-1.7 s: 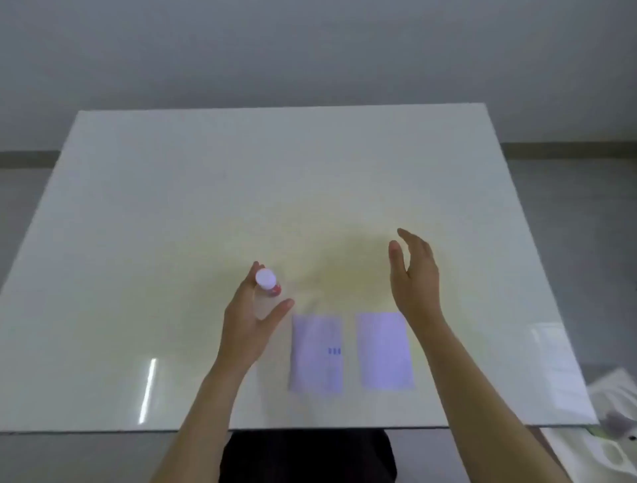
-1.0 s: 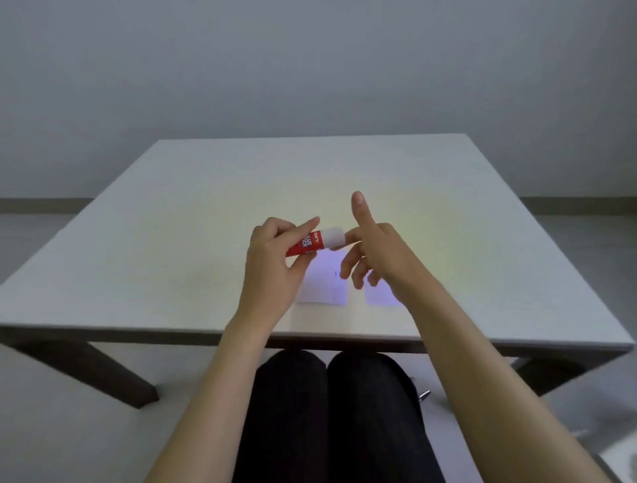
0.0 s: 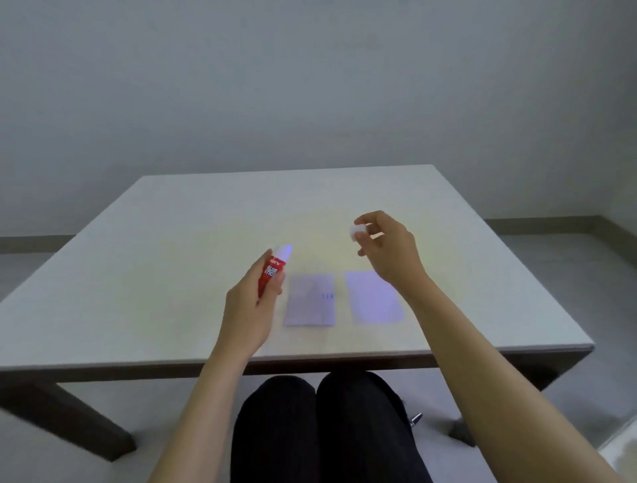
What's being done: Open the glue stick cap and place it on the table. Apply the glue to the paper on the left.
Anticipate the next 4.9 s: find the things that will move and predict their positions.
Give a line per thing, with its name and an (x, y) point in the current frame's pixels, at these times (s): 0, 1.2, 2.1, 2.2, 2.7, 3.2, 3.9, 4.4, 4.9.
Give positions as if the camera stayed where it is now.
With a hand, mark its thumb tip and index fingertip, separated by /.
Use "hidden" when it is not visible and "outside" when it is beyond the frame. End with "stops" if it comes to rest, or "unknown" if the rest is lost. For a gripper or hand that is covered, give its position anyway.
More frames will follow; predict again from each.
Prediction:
red and white glue stick: (271, 272) (297, 260) (316, 263) (311, 262) (307, 261) (328, 254) (322, 268) (320, 289) (344, 279)
small white glue cap: (358, 232) (387, 243) stops
left hand: (281, 269)/(288, 249) (294, 256)/(301, 253) (310, 260)/(313, 251) (306, 260)/(310, 251) (305, 262)/(306, 252) (293, 298)/(291, 258) (302, 318)/(296, 269) stops
right hand: (357, 232)/(354, 225) (324, 253)/(320, 295) (343, 260)/(328, 299) (338, 260)/(319, 285) (322, 269)/(310, 264) (331, 249)/(327, 250) (319, 270)/(318, 271) (320, 286)/(316, 292) (344, 278)/(340, 283)

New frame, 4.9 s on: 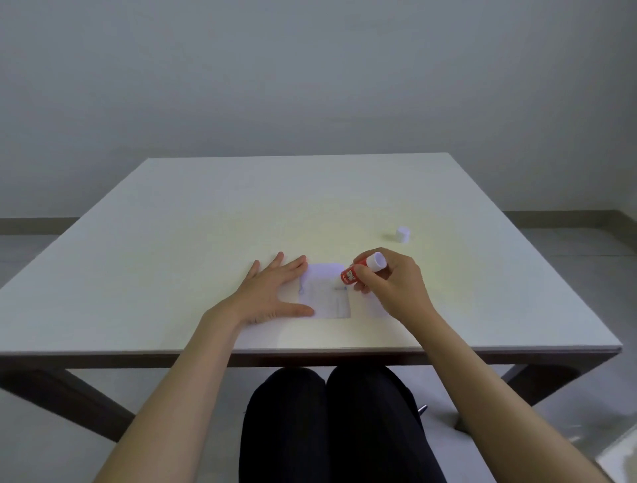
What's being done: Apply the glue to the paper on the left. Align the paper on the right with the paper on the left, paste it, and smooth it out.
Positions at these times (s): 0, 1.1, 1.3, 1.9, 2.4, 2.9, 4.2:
red and white glue stick: (359, 271) (339, 258) (335, 263) (304, 218) (254, 212) (254, 224) (256, 227)
white paper slip with printed text: (324, 291) (324, 291) (324, 291) (324, 291) (324, 291) (326, 281) (394, 275)
left hand: (314, 311)/(308, 259) (317, 309)/(308, 251) (314, 310)/(311, 256) (303, 217)/(300, 214) (253, 191)/(254, 226) (251, 209)/(252, 236) (370, 289)/(356, 276)
right hand: (360, 270)/(355, 275) (342, 256)/(338, 255) (342, 259)/(337, 256) (316, 240)/(325, 232) (302, 310)/(310, 295) (327, 334)/(321, 330) (413, 290)/(421, 301)

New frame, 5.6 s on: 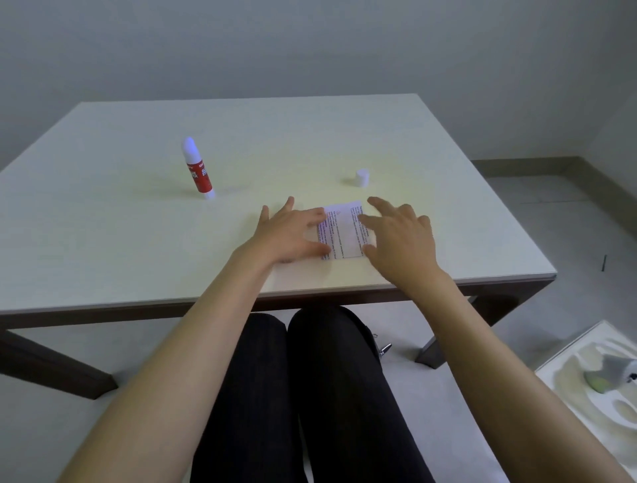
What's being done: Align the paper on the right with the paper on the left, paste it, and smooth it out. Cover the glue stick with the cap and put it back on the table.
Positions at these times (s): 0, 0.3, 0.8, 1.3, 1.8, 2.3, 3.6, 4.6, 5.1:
red and white glue stick: (198, 170) (198, 170) (198, 170) (198, 170) (198, 170) (198, 170) (198, 170) (256, 162) (278, 165)
white paper slip with printed text: (343, 231) (339, 230) (339, 230) (339, 230) (339, 230) (339, 230) (283, 227) stops
left hand: (330, 246)/(327, 210) (332, 248)/(325, 207) (333, 252)/(325, 208) (332, 252)/(324, 206) (333, 252)/(324, 207) (331, 253)/(323, 207) (240, 200)/(235, 185) (254, 158)/(257, 153) (275, 160)/(275, 150)
right hand: (369, 238)/(362, 213) (329, 256)/(334, 227) (318, 273)/(324, 228) (326, 238)/(336, 203) (334, 242)/(349, 207) (316, 283)/(325, 232) (273, 239)/(278, 207) (273, 167)/(281, 183) (298, 181)/(304, 184)

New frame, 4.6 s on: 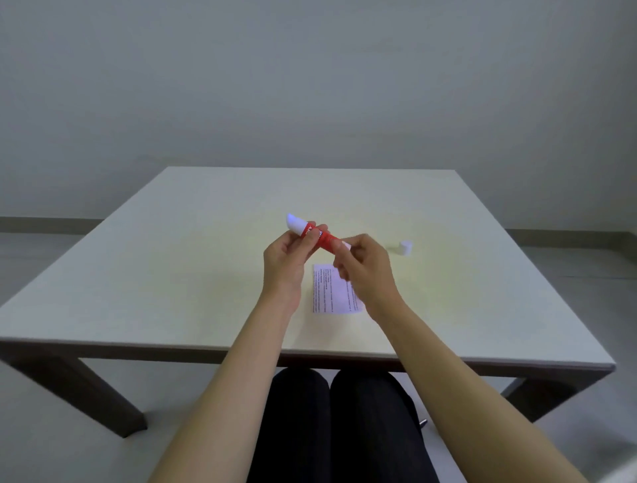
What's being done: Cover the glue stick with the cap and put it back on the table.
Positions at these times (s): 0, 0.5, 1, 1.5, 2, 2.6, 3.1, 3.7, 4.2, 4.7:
red and white glue stick: (317, 234) (337, 240) (345, 239) (333, 243) (333, 250) (316, 249) (318, 253) (314, 257) (326, 260) (280, 240)
small white glue cap: (406, 247) (406, 247) (406, 247) (406, 247) (406, 247) (378, 239) (345, 231) (333, 245) (340, 249) (278, 221)
left hand: (317, 232)/(320, 228) (338, 237)/(338, 229) (344, 233)/(346, 225) (338, 234)/(334, 233) (339, 230)/(328, 242) (324, 255)/(319, 235) (330, 260)/(323, 232) (327, 264)/(314, 248) (339, 269)/(323, 257) (294, 240)/(272, 236)
right hand: (333, 241)/(338, 255) (355, 255)/(360, 258) (370, 250)/(349, 272) (348, 263)/(358, 256) (333, 278)/(352, 278) (402, 258)/(385, 246) (347, 230)/(342, 208) (333, 247)/(329, 240) (346, 234)/(367, 273) (362, 279)/(370, 250)

